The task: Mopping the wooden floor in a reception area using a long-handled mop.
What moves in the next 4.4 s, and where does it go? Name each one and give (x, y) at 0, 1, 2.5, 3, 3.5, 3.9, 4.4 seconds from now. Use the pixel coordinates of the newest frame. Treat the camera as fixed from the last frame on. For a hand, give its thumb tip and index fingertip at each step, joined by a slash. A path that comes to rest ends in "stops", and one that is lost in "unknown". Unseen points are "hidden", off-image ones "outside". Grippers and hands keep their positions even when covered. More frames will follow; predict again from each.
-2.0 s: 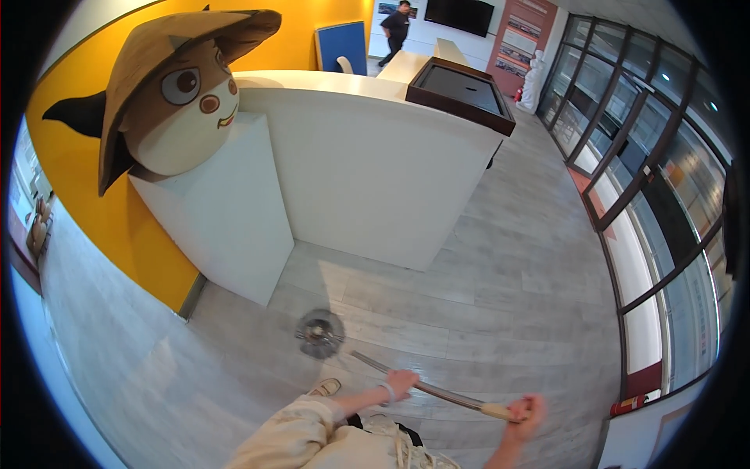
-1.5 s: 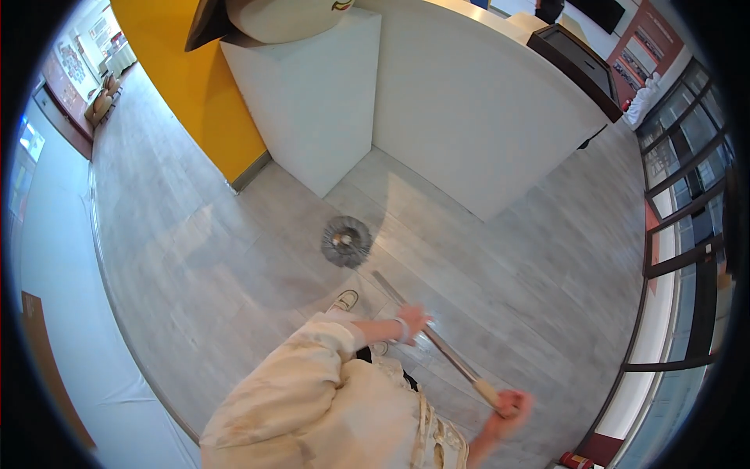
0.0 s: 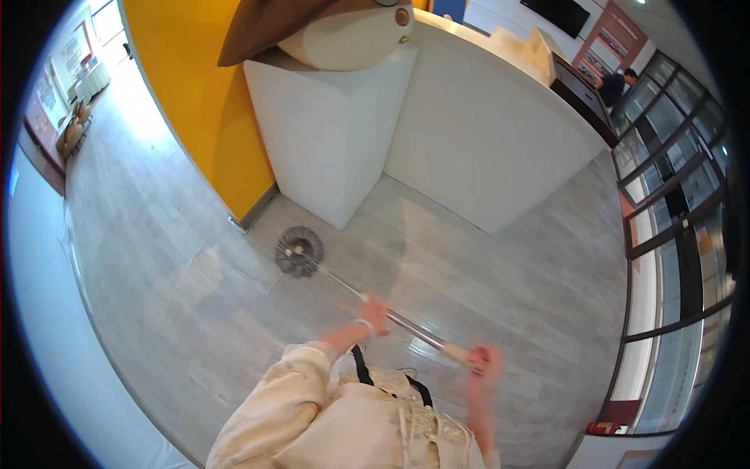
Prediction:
long-handled mop with round gray head: (354, 291) (349, 321) (389, 424) (488, 468) outside (399, 439) outside
left hand: (384, 335)/(390, 306) (371, 354)/(377, 331) (385, 434)/(390, 408) outside outside (400, 450)/(413, 433) outside
right hand: (489, 348)/(482, 352) (481, 393)/(464, 398) outside unknown

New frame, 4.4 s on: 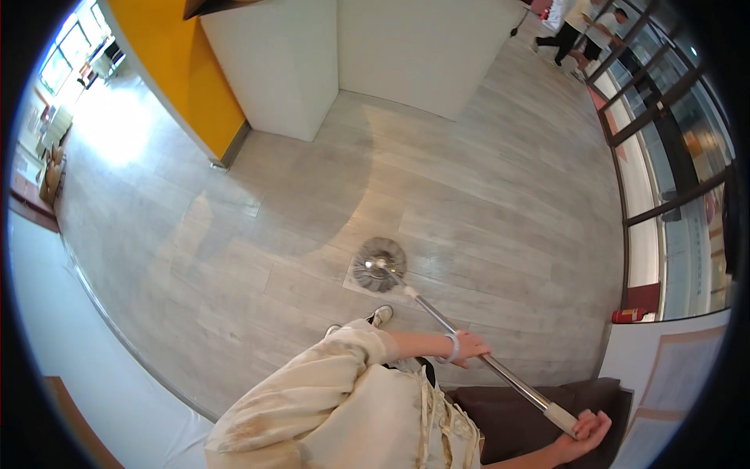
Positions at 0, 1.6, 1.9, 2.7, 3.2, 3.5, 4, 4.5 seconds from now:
long-handled mop with round gray head: (441, 319) (468, 442) (438, 446) (414, 442) (445, 461) (369, 427) (372, 437) outside
left hand: (462, 367)/(485, 350) (458, 446)/(472, 442) (441, 443)/(452, 435) (432, 456)/(452, 439) outside/(472, 464) (390, 431)/(398, 418) (390, 438)/(395, 414) outside
right hand: (606, 420)/(598, 415) outside outside outside unknown

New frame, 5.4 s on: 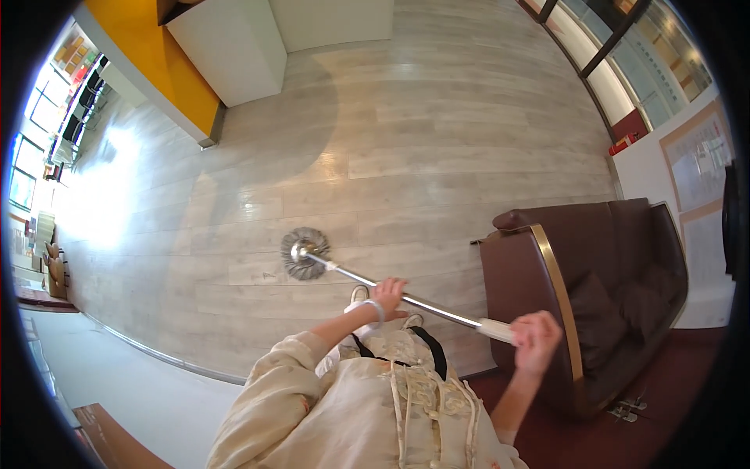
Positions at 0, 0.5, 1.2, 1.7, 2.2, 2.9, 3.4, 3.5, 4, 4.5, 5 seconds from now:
long-handled mop with round gray head: (363, 280) (497, 288) (340, 308) (466, 287) (502, 305) (378, 305) (463, 324) (445, 325) (281, 340) (232, 361) (185, 363)
left hand: (406, 315)/(405, 281) (510, 329)/(526, 311) (387, 321)/(372, 295) (495, 317)/(501, 289) (516, 338)/(530, 322) (420, 322)/(412, 291) (501, 336)/(519, 318) (489, 335)/(504, 315) (344, 346)/(333, 319) (291, 407)/(304, 381) (231, 394)/(241, 391)
right hand: (536, 319)/(526, 328) (619, 396)/(605, 399) (493, 316)/(485, 324) (621, 362)/(606, 372) (644, 382)/(636, 381) (541, 319)/(531, 329) (660, 359)/(647, 350) (652, 350)/(638, 343) (425, 334)/(412, 342) outside (138, 464)/(137, 456)

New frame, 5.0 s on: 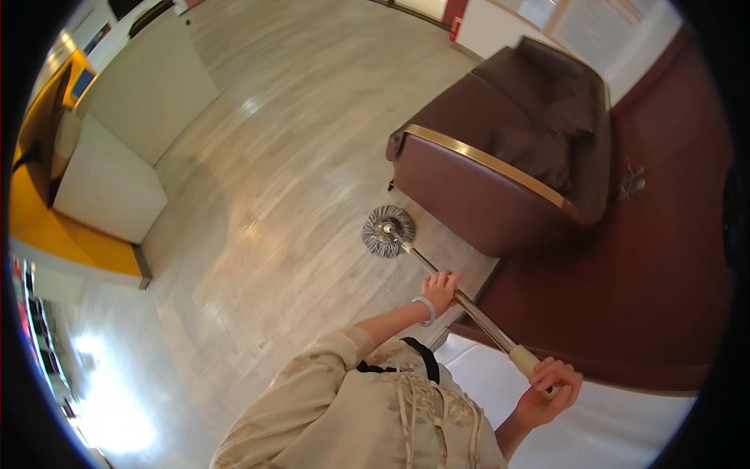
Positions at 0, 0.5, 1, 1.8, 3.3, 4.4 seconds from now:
long-handled mop with round gray head: (427, 265) (477, 295) (459, 328) (310, 275) (264, 370) (172, 393)
left hand: (455, 303)/(462, 274) (480, 341)/(496, 319) (457, 383)/(472, 373) (328, 336)/(348, 307) (316, 396)/(326, 378) (204, 376)/(192, 362)
right hand: (575, 375)/(556, 382) (571, 447)/(544, 451) outside (379, 446)/(357, 445) outside (119, 330)/(126, 337)

